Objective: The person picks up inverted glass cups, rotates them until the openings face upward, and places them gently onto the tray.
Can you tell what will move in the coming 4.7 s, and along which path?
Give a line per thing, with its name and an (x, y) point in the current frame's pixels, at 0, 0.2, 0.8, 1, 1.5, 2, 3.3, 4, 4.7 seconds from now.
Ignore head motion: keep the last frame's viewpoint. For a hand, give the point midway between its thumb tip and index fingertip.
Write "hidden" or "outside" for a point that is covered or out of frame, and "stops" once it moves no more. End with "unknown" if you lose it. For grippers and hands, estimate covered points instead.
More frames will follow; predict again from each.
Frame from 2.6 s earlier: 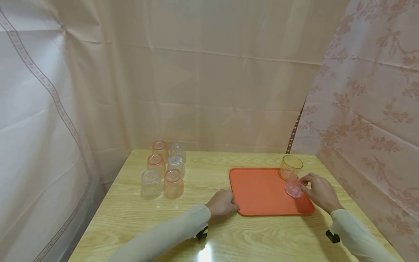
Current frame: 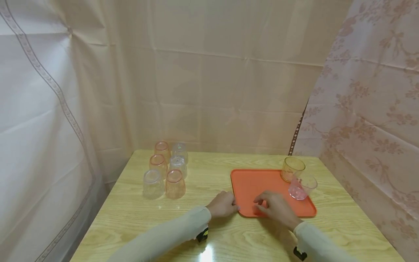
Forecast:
pink glass cup: (175, 184) (175, 184) (175, 184) (175, 184) (175, 184) hidden (177, 185) (178, 185) (184, 187)
left hand: (236, 209) (235, 209) (235, 210) (233, 205) (217, 191) (197, 180) (181, 177) (182, 179) (187, 178)
right hand: (255, 205) (249, 210) (243, 215) stops

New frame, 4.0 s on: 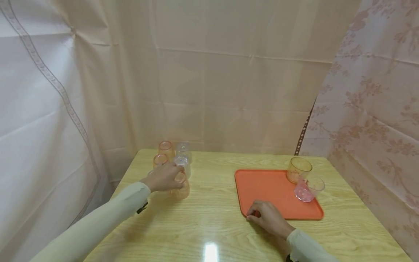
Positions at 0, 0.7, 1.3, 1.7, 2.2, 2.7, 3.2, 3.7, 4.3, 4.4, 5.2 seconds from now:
pink glass cup: (181, 185) (187, 187) (194, 187) (200, 188) (207, 190) (213, 190) (222, 193) (225, 194) (234, 192) (236, 192) (248, 188)
left hand: (185, 179) (190, 178) (196, 178) (200, 180) (207, 183) (212, 184) (219, 186) (222, 189) (225, 192) (226, 193) (230, 207)
right hand: (247, 218) (247, 218) (247, 218) (247, 218) (247, 218) (247, 218) (244, 211) (240, 201) (246, 194) (247, 193) (257, 191)

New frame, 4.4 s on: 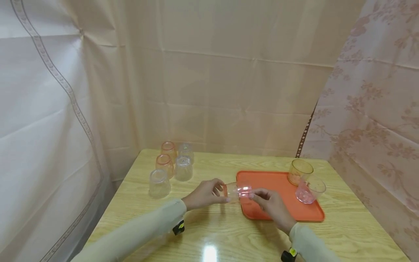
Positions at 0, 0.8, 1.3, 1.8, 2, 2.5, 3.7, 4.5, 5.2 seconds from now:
pink glass cup: (238, 192) (249, 189) (256, 188) (261, 188) (264, 189) (274, 190) (299, 203) (306, 204) (308, 205)
left hand: (228, 193) (232, 207) (238, 212) stops
right hand: (249, 194) (259, 192) (265, 191) (270, 192) (274, 192) (284, 195) (302, 208) (307, 210) (306, 211)

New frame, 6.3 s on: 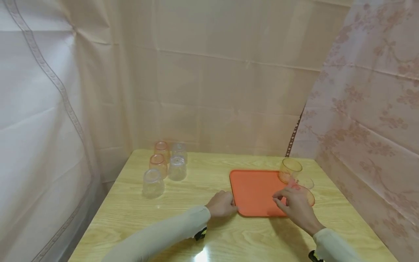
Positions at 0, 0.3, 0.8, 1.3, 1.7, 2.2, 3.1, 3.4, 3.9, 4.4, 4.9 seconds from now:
left hand: (234, 209) (234, 210) (230, 207) (224, 202) (213, 193) (194, 182) (166, 174) (161, 173) stops
right hand: (273, 200) (261, 206) (251, 214) (248, 216) (244, 216) stops

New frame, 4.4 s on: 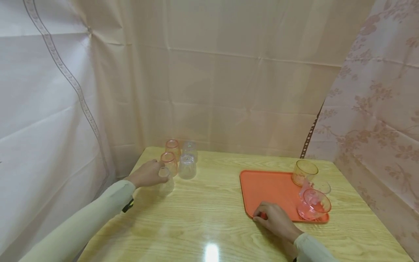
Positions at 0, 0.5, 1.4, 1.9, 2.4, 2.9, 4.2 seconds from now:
clear glass cup: (164, 181) (169, 180) (181, 182) (189, 182) (197, 183) (207, 184) (224, 188)
left hand: (167, 173) (170, 174) (181, 175) (188, 175) (197, 177) (204, 178) (218, 182)
right hand: (253, 218) (253, 218) (253, 218) (253, 218) (253, 218) (253, 218) (243, 203)

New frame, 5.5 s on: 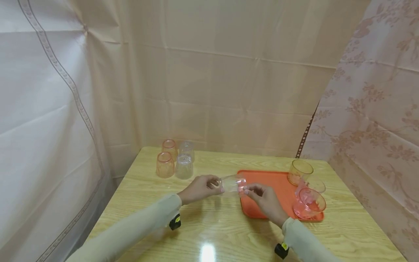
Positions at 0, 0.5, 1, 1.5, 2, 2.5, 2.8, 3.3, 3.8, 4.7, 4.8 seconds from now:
clear glass cup: (232, 186) (243, 180) (255, 174) (263, 173) (270, 174) (276, 175) (277, 174) (280, 172) stops
left hand: (223, 185) (223, 195) (230, 204) (235, 209) (239, 212) (242, 213) (242, 212) stops
right hand: (244, 190) (253, 185) (264, 178) (270, 177) (274, 176) (280, 176) (282, 175) (285, 174) (283, 173) (276, 176) (274, 177)

